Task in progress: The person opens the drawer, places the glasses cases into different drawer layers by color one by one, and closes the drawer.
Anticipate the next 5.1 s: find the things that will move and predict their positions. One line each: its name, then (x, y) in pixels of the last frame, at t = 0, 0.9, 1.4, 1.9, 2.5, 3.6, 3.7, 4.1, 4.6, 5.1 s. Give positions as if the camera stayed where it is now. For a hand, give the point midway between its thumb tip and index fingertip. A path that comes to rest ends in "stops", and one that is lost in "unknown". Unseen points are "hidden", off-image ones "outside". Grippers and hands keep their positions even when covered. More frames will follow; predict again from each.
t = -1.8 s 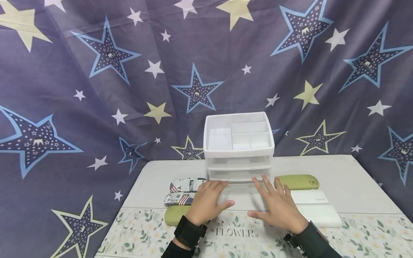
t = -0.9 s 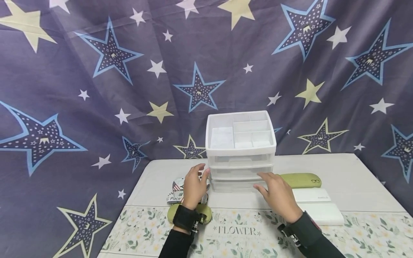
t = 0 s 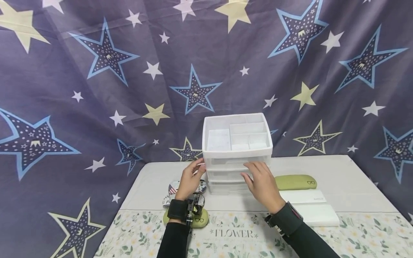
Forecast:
right hand: (234, 168) (229, 162) (226, 158) (225, 159) (225, 158) (225, 159) (225, 160) (225, 161) (225, 164) (225, 166)

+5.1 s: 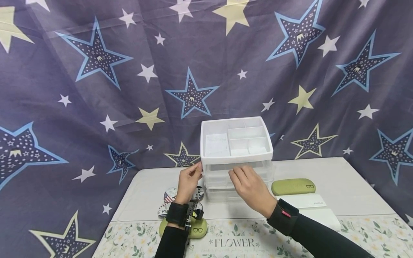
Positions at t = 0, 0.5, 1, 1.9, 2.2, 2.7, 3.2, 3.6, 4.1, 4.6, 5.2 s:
clear plastic drawer: (237, 172) (238, 173) (238, 174) (239, 177) (239, 178) (240, 180) (240, 181) (240, 183) stops
right hand: (225, 172) (225, 173) (226, 176) (226, 181) (226, 183) (227, 186) (226, 189) (229, 191) (228, 193) (228, 195) (230, 200)

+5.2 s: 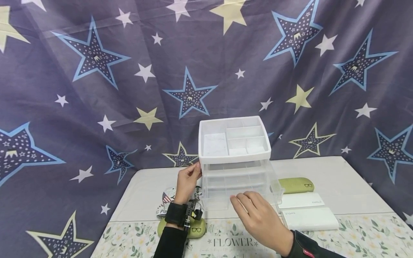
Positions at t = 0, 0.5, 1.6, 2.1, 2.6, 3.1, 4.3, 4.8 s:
white rectangular glasses case: (310, 219) (310, 219) (310, 219) (310, 219) (310, 219) (309, 218) (309, 213) (310, 193)
right hand: (227, 199) (230, 219) (258, 227) (269, 223) (279, 220) (288, 219) (295, 214) (296, 193)

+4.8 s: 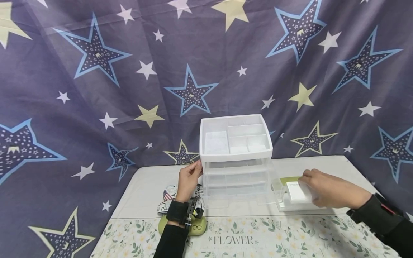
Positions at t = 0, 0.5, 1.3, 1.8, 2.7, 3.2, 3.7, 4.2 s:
white rectangular glasses case: (312, 191) (309, 174) (293, 159) (270, 161) (249, 166) (240, 170) (243, 173) (243, 178)
right hand: (298, 192) (295, 175) (279, 162) (258, 161) (237, 168) (230, 174) (232, 175) (234, 180)

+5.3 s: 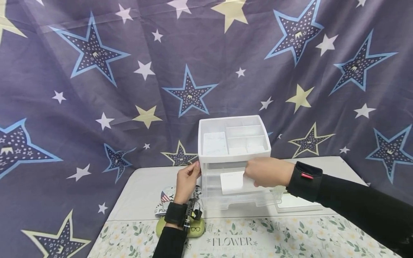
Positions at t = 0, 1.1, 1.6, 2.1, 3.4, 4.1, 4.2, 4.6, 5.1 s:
white rectangular glasses case: (243, 181) (243, 180) (243, 176) (243, 171) stops
right hand: (246, 181) (257, 180) (255, 176) (251, 173) (250, 171) (262, 163) (267, 163) (279, 172) (282, 189)

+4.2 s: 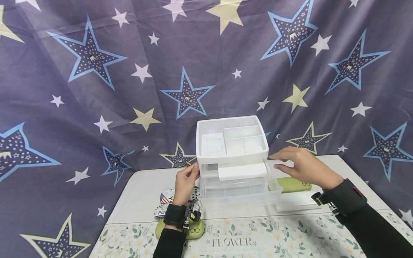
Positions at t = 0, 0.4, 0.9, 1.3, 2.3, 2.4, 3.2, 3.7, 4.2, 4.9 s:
white rectangular glasses case: (298, 201) (298, 201) (298, 201) (298, 201) (299, 204) (299, 204) (305, 194) (313, 182) (314, 166) (302, 156)
right hand: (264, 162) (277, 172) (280, 189) (280, 199) (285, 205) (285, 205) (294, 196) (304, 185) (304, 169) (294, 160)

